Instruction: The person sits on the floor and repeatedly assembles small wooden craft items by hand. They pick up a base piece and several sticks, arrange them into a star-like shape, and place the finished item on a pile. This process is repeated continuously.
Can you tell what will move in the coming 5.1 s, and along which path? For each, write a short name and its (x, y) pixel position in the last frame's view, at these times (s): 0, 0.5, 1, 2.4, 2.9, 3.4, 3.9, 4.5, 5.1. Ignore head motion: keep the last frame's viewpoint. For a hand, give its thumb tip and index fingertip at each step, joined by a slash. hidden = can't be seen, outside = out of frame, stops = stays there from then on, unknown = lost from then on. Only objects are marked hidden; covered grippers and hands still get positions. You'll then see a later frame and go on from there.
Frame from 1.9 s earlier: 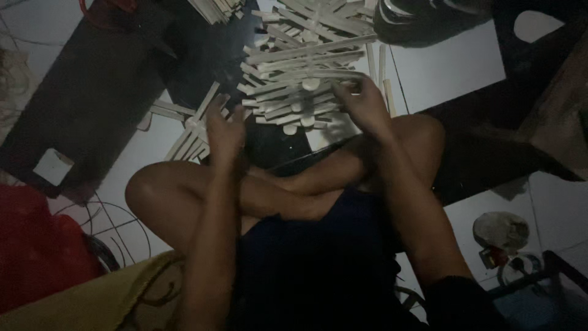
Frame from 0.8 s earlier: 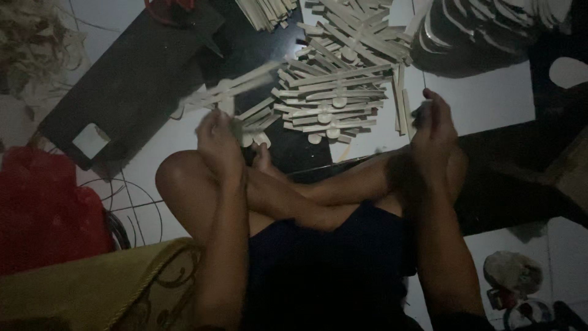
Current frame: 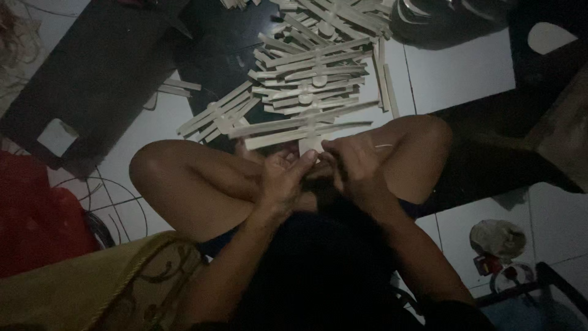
woven bamboo strip craft piece: (310, 131) (312, 146) (310, 149) (316, 145) (323, 153) (328, 159) (327, 149) (329, 150) (348, 161)
thin bamboo strip: (354, 147) (345, 156) (342, 161) (333, 155) (335, 159) (362, 148) (334, 159) (329, 160) (331, 171)
left hand: (312, 154)/(312, 145) (311, 158)/(319, 151) (315, 163)/(319, 150) (313, 158)/(314, 146) (324, 168)/(324, 154) (321, 165)/(321, 155) (315, 159)/(314, 151) (318, 165)/(316, 156) (290, 162)/(290, 160)
right hand: (325, 155)/(326, 144) (331, 157)/(329, 153) (328, 159)/(328, 148) (334, 158)/(331, 145) (334, 160)/(327, 151) (336, 169)/(331, 164) (332, 160)/(331, 155) (334, 166)/(335, 155) (340, 162)/(333, 157)

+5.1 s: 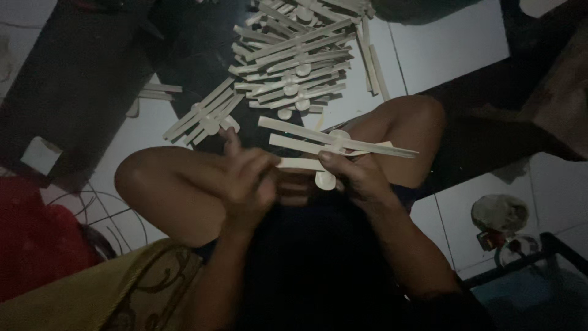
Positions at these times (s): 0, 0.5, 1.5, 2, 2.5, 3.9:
woven bamboo strip craft piece: (333, 153) (312, 143) (314, 135) (314, 127) (303, 51) (303, 51)
woven bamboo strip craft piece: (204, 115) (204, 115) (204, 115) (204, 115) (213, 109) (287, 133)
thin bamboo strip: (317, 165) (312, 154) (320, 143) (324, 139) hidden hidden
thin bamboo strip: hidden hidden hidden (371, 50) (371, 50) (341, 149)
left hand: (274, 159)/(273, 157) (300, 158)/(302, 152) (294, 150)/(303, 145) (287, 132)/(301, 133) (229, 103)/(200, 99) (292, 150)/(294, 142)
right hand: (325, 154)/(319, 150) (331, 160)/(326, 151) (333, 149)/(333, 131) (316, 134)/(306, 133) (335, 76)/(352, 71) (323, 151)/(316, 135)

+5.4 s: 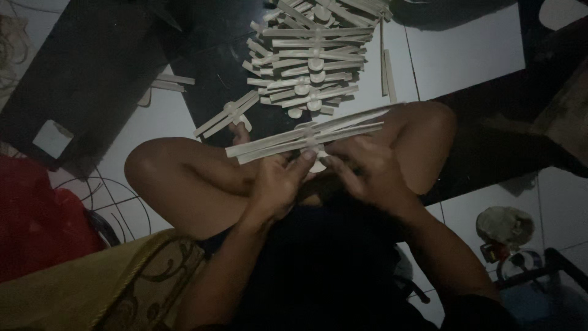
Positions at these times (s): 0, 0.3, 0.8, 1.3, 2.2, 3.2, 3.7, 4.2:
woven bamboo strip craft piece: (311, 140) (309, 139) (320, 148) (316, 149) (327, 143) (320, 152) (322, 152) (325, 144)
thin bamboo strip: (328, 154) (327, 154) (347, 159) (333, 155) hidden hidden (326, 162) (338, 159)

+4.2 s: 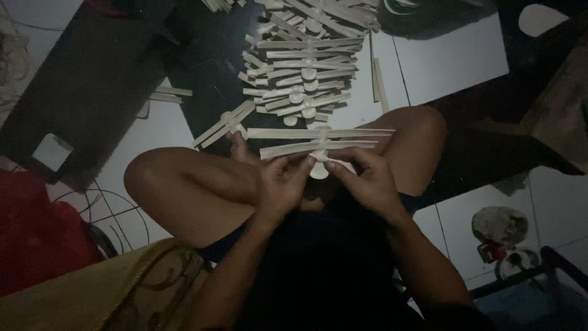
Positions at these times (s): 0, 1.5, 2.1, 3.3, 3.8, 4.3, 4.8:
woven bamboo strip craft piece: (321, 147) (381, 115) (340, 146) (341, 140) (316, 137) (307, 65) (294, 63)
thin bamboo strip: (334, 162) (399, 139) (359, 158) (350, 155) (323, 149) (308, 75) hidden
left hand: (313, 163)/(311, 155) (287, 138)/(288, 134) (307, 159)/(318, 159) (284, 158)/(283, 136) (311, 152)/(307, 140) (251, 92)/(241, 84) (234, 124)/(219, 113)
right hand: (330, 167)/(327, 155) (376, 117)/(366, 123) (340, 148)/(336, 141) (340, 151)/(338, 143) (330, 141)/(325, 141) (330, 74)/(329, 93) (379, 74)/(382, 76)

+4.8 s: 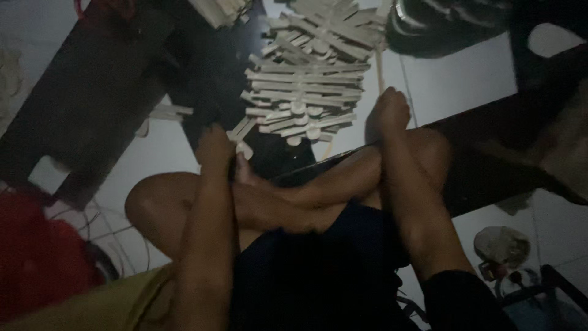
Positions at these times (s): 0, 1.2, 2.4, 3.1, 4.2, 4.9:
woven bamboo strip craft piece: (234, 140) (312, 170) (314, 179) (320, 195) (320, 186) (322, 179)
thin bamboo strip: (383, 109) (339, 176) (342, 197) (345, 196) (364, 190) (362, 190)
left hand: (235, 144)/(218, 132) (305, 182)/(310, 170) (312, 185)/(314, 176) (326, 196)/(328, 189) (320, 192)/(321, 182) (317, 189)/(317, 176)
right hand: (384, 96)/(388, 99) (324, 181)/(320, 178) (337, 195)/(334, 183) (333, 193)/(329, 186) (337, 190)/(334, 183) (337, 188)/(343, 176)

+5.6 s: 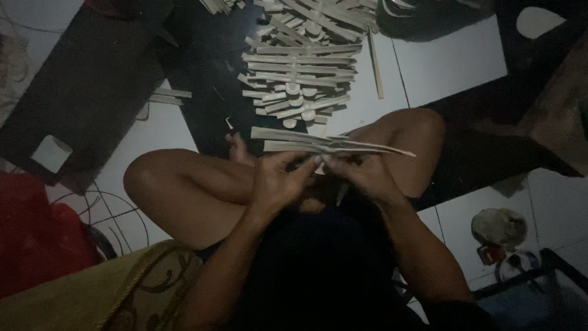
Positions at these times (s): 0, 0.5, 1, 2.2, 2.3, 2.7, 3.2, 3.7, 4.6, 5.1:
woven bamboo strip craft piece: (322, 148) (328, 151) (314, 138) (310, 148) (310, 145) (316, 142) (314, 137) (328, 151) (348, 149) (314, 144)
thin bamboo strip: hidden hidden (331, 158) (342, 155) (342, 153) (329, 152) (355, 154) (369, 158) (362, 162) (319, 157)
left hand: (318, 159)/(318, 152) (320, 163)/(324, 156) (307, 151)/(308, 146) (311, 158)/(316, 147) (312, 161)/(318, 150) (314, 165)/(313, 151) (305, 157)/(304, 152) (317, 170)/(316, 154) (304, 165)/(310, 161) (317, 161)/(320, 149)
right hand: (329, 163)/(326, 153) (333, 161)/(329, 149) (329, 161)/(328, 151) (333, 161)/(327, 154) (331, 155)/(327, 151) (334, 159)/(331, 148) (332, 167)/(327, 150) (325, 160)/(322, 157) (344, 152)/(340, 147) (339, 149)/(330, 134)

